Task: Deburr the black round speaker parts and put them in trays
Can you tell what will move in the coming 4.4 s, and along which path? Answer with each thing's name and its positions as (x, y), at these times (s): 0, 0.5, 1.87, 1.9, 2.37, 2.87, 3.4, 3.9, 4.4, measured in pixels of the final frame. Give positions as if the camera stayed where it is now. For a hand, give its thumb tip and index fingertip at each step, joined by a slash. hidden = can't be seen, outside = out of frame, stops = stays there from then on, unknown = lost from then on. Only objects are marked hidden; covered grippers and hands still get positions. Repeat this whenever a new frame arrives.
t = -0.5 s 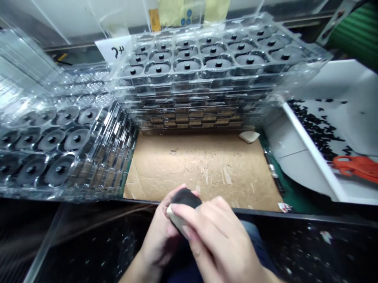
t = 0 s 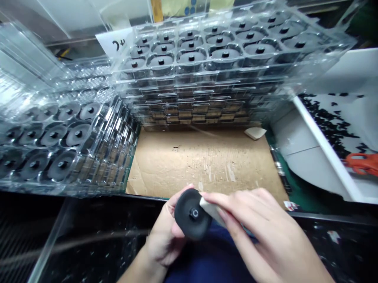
black round speaker part: (193, 214) (189, 225) (198, 226) (199, 228) (214, 217) (209, 204) (206, 193) (195, 206) (182, 217)
white wedge-shaped pad: (211, 210) (176, 212) (193, 215) (193, 219) (232, 180) (203, 208) (223, 179) (218, 178) (221, 177)
left hand: (178, 238)/(189, 191) (190, 214)/(200, 201) (204, 225)/(207, 201) (209, 224)/(212, 206) (211, 220)/(215, 192) (215, 208)/(222, 197) (202, 197)/(200, 180) (181, 218)/(191, 184) (189, 236)/(152, 200)
right hand: (219, 215)/(198, 203) (205, 220)/(178, 220) (222, 222)/(196, 220) (219, 225)/(192, 231) (235, 178)/(224, 174) (254, 209)/(225, 201) (230, 180)/(221, 171) (225, 178)/(219, 172) (213, 200)/(205, 190)

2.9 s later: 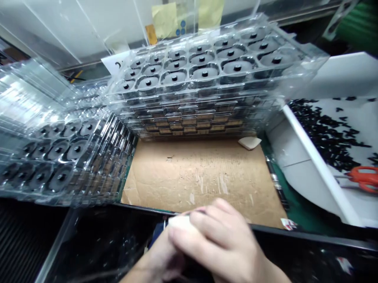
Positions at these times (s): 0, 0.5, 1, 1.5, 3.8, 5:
black round speaker part: (186, 219) (187, 207) (169, 221) (157, 230) hidden hidden
white wedge-shaped pad: (181, 223) (213, 191) (211, 189) (215, 189) stops
left hand: (189, 224)/(204, 211) (179, 212)/(186, 193) (152, 232)/(171, 198) (168, 250)/(127, 213) outside (157, 181)/(164, 181)
right hand: (215, 229)/(192, 218) (213, 194)/(206, 184) (215, 190)/(210, 183) (197, 214)/(190, 203) (143, 230)/(153, 236) (292, 132)/(306, 99)

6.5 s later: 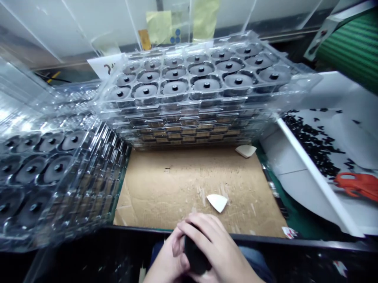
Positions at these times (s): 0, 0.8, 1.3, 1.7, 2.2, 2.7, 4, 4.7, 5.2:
black round speaker part: (197, 250) (169, 234) (180, 229) (178, 236) (200, 256) (198, 262) (176, 249) (172, 237) (169, 229)
white wedge-shaped pad: (217, 203) (217, 195) (171, 245) (187, 271) (200, 235) (189, 223) (178, 281) (185, 254) (174, 260)
left hand: (185, 264)/(196, 221) (151, 233)/(165, 213) (176, 239)/(180, 219) (182, 244)/(179, 210) (194, 253)/(198, 223) (188, 282)/(198, 235) (181, 261)/(177, 217) (164, 249)/(166, 211) (166, 235)/(164, 205)
right hand: (187, 262)/(178, 227) (214, 203)/(210, 194) (186, 241)/(171, 237) (186, 254)/(170, 257) (220, 255)/(199, 241) (207, 234)/(189, 235) (184, 269)/(165, 266) (195, 253)/(179, 249) (186, 247)/(169, 239)

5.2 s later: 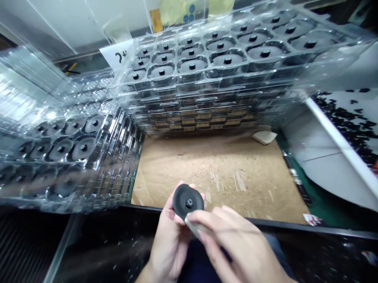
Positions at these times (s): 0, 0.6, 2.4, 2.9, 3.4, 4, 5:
black round speaker part: (188, 204) (186, 199) hidden (204, 214) (190, 210) hidden (197, 215)
white wedge-shaped pad: (196, 228) (213, 193) (201, 230) (198, 217) (215, 194) (191, 222) (223, 232)
left hand: (187, 207)/(182, 184) (180, 205)/(178, 184) unknown
right hand: (209, 216)/(191, 210) (215, 200)/(204, 184) (234, 246)/(203, 242) (229, 226)/(201, 223) (219, 195)/(205, 190) (213, 232)/(191, 218) (231, 217)/(220, 212)

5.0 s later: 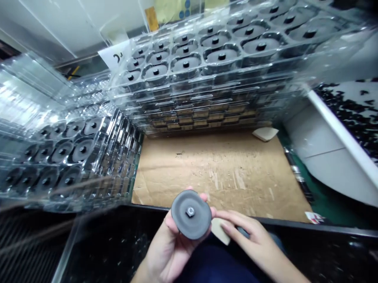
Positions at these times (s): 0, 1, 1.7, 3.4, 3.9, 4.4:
black round speaker part: (191, 214) (200, 217) (197, 205) (207, 223) (209, 228) (213, 232)
white wedge-shaped pad: (220, 230) (224, 253) (223, 220) (212, 183) (228, 201) (206, 198)
left hand: (169, 218)/(187, 191) (198, 238)/(192, 192) (185, 209)/(191, 188) (196, 242)/(208, 196) (203, 235)/(212, 199) (206, 245)/(211, 207)
right hand: (228, 216)/(218, 210) (234, 247)/(218, 235) (228, 209)/(213, 205) (226, 192)/(207, 192) (238, 216)/(213, 206) (228, 204)/(206, 203)

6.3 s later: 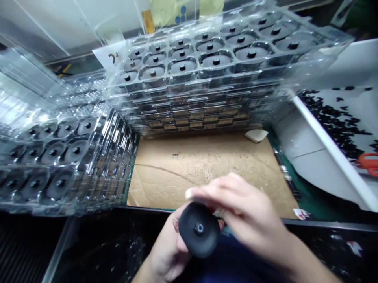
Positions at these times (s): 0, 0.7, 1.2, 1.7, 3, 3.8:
black round speaker part: (199, 230) (203, 237) (199, 241) hidden (196, 233) (198, 238)
white wedge-shaped pad: (194, 195) (221, 215) (207, 222) (174, 213) (220, 242) (240, 212)
left hand: (196, 229)/(204, 204) (197, 248)/(206, 205) (208, 243)/(214, 223) unknown
right hand: (215, 205)/(195, 204) (241, 229)/(221, 211) (210, 224)/(190, 230) (207, 219)/(185, 218) (227, 243)/(201, 233) (237, 222)/(223, 206)

